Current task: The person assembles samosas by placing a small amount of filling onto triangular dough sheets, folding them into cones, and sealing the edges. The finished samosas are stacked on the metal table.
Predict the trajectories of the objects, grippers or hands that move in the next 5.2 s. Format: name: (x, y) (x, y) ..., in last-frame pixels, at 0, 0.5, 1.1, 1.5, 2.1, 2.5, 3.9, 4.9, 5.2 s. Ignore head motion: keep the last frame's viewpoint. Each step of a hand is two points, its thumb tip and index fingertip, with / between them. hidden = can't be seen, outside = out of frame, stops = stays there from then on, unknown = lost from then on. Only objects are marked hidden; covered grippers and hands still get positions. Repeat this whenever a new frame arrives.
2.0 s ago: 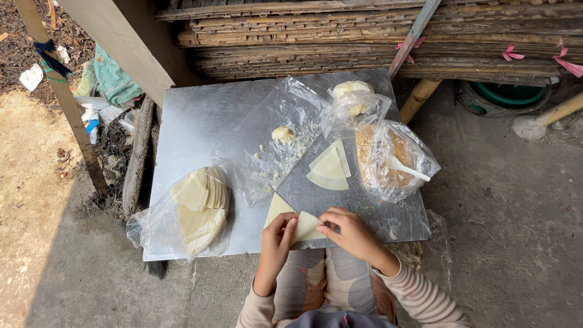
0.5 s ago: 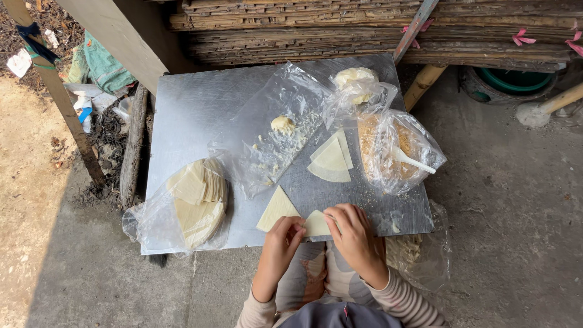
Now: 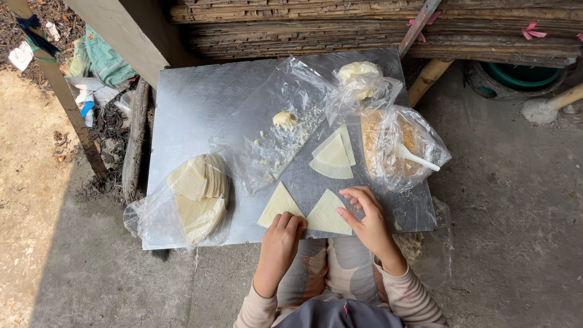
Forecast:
triangular dough sheet: (328, 214) (326, 213) (367, 190) (329, 193) (326, 185) (324, 191) (320, 188) stops
triangular dough sheet: hidden hidden (283, 205) (282, 211) (279, 204) (280, 203) (380, 201) (325, 208) (325, 206)
left hand: (303, 226)/(301, 223) (316, 231)/(310, 215) (277, 225)/(273, 224) (276, 227)/(278, 216) (279, 226)/(282, 218) (282, 224)/(284, 219) (319, 203)/(317, 198) (296, 226)/(289, 205) (271, 231)/(260, 213)
right hand: (338, 209)/(342, 191) (334, 211)/(336, 206) (376, 182)/(379, 178) (345, 192)/(342, 176) (332, 190)/(337, 190) (333, 209)/(341, 195) (379, 203)/(381, 191) (317, 221)/(319, 198) (322, 231)/(322, 211)

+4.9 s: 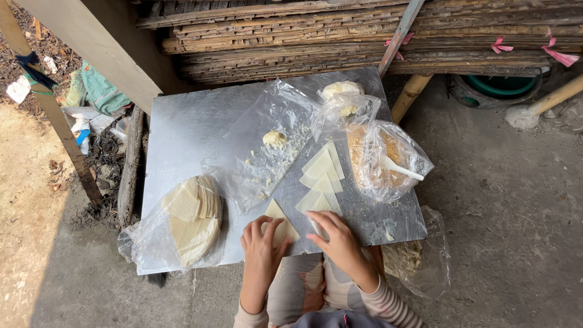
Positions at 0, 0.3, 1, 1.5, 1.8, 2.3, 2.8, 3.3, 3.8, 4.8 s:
triangular dough sheet: (279, 223) (279, 223) (274, 222) (273, 218) (273, 218) (313, 223) (314, 233) (320, 237) (324, 235) (326, 235)
left hand: (289, 241)/(281, 220) (264, 247)/(253, 229) (268, 243)/(262, 230) (270, 240)/(266, 231) (270, 241)/(269, 231) (242, 240)/(237, 232) (303, 250)/(304, 238) (305, 247)/(305, 241) (307, 254)/(303, 240) (326, 236)/(306, 210)
right hand: (309, 235)/(310, 212) (314, 244)/(313, 225) (279, 239)/(280, 236) (274, 238)/(276, 232) (277, 233)/(280, 232) (318, 236)/(322, 232) (308, 253)/(313, 236) (332, 262)/(330, 247) (413, 216)/(402, 206) (355, 231)/(328, 217)

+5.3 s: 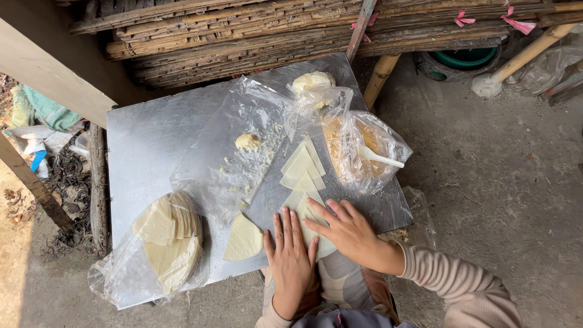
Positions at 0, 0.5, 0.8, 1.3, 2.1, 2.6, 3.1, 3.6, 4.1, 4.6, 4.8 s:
left hand: (316, 235)/(290, 212) (316, 236)/(289, 213) (316, 236)/(288, 214) (314, 235)/(290, 213) (283, 207)/(265, 189) (281, 206)/(263, 188) (283, 206)/(263, 189) (282, 211)/(274, 195) (310, 210)/(296, 185) (304, 206)/(295, 188) (303, 203)/(297, 190)
right hand: (330, 226)/(304, 215) (337, 217)/(306, 207) (333, 208)/(300, 199) (328, 182)/(308, 165) (276, 152)/(255, 151) (282, 149)/(259, 143) (285, 149)/(264, 150) (311, 171)/(290, 178) (334, 186)/(306, 172) (336, 185)/(302, 175) (332, 170)/(309, 154)

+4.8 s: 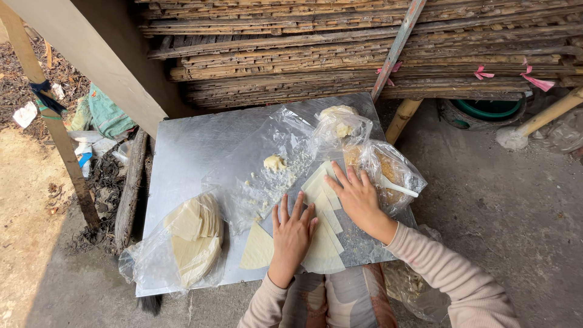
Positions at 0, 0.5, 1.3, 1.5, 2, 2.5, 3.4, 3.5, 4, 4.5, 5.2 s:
left hand: (316, 218)/(311, 205) (308, 211)/(302, 201) (309, 211)/(297, 192) (310, 211)/(297, 192) (313, 213)/(304, 192) (311, 214)/(309, 194) (312, 213)/(310, 192) unknown
right hand: (346, 191)/(325, 173) (295, 170)/(277, 163) (299, 168)/(282, 166) (300, 167)/(286, 168) (340, 188)/(323, 190) (342, 191)/(325, 177) (338, 198)/(317, 183) (337, 196)/(317, 179) (339, 180)/(319, 161) (338, 176)/(323, 158) (340, 167)/(343, 157)

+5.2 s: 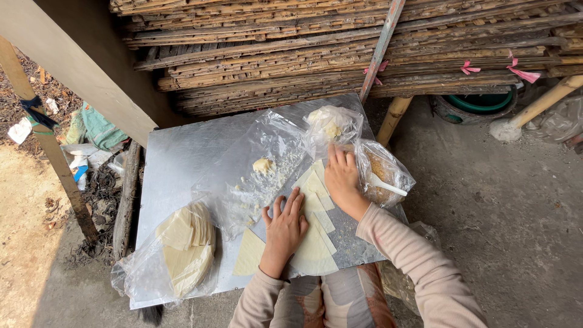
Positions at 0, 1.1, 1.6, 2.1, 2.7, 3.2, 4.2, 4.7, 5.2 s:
white plastic spoon: (386, 186) (386, 186) (390, 177) (377, 184) (388, 197) (327, 253) (376, 180) stops
left hand: (301, 218)/(299, 195) (303, 217)/(302, 192) (308, 277)/(307, 264) (309, 275)/(306, 266) (309, 269)/(308, 263) (308, 269)/(302, 264) (300, 266)/(301, 258) (304, 271)/(309, 259) (305, 268)/(304, 263)
right hand: (330, 167)/(333, 158) (385, 178)/(388, 165) (399, 185)/(396, 174) (390, 187)/(382, 179) (415, 204)/(407, 200) (350, 267)/(344, 255) (355, 276)/(357, 277) (326, 278)/(323, 262) (319, 273)/(318, 257)

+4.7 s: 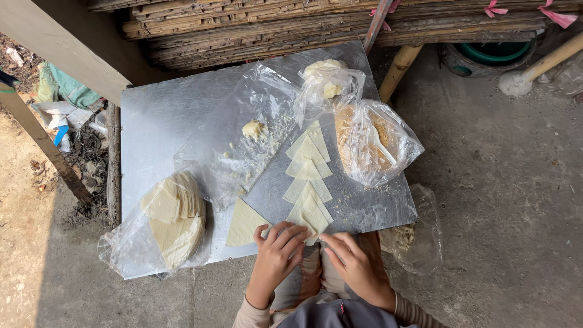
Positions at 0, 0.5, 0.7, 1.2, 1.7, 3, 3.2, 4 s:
triangular dough sheet: (312, 225) (310, 225) (309, 224) (308, 218) (308, 218) (309, 211) (308, 209) (309, 203)
left hand: (303, 245)/(307, 233) (304, 242)/(302, 237) (304, 236)/(304, 231) (305, 224)/(305, 220) (306, 231)/(303, 227) (302, 224)/(304, 216) (295, 221)/(303, 213) (298, 214)/(304, 208)
right hand: (324, 251)/(322, 235) (318, 247)/(317, 231) (314, 243)/(315, 231) (314, 224)/(316, 220) (312, 224)/(314, 220) (313, 219)/(310, 212) (312, 222)/(311, 214) (315, 215)/(311, 207)

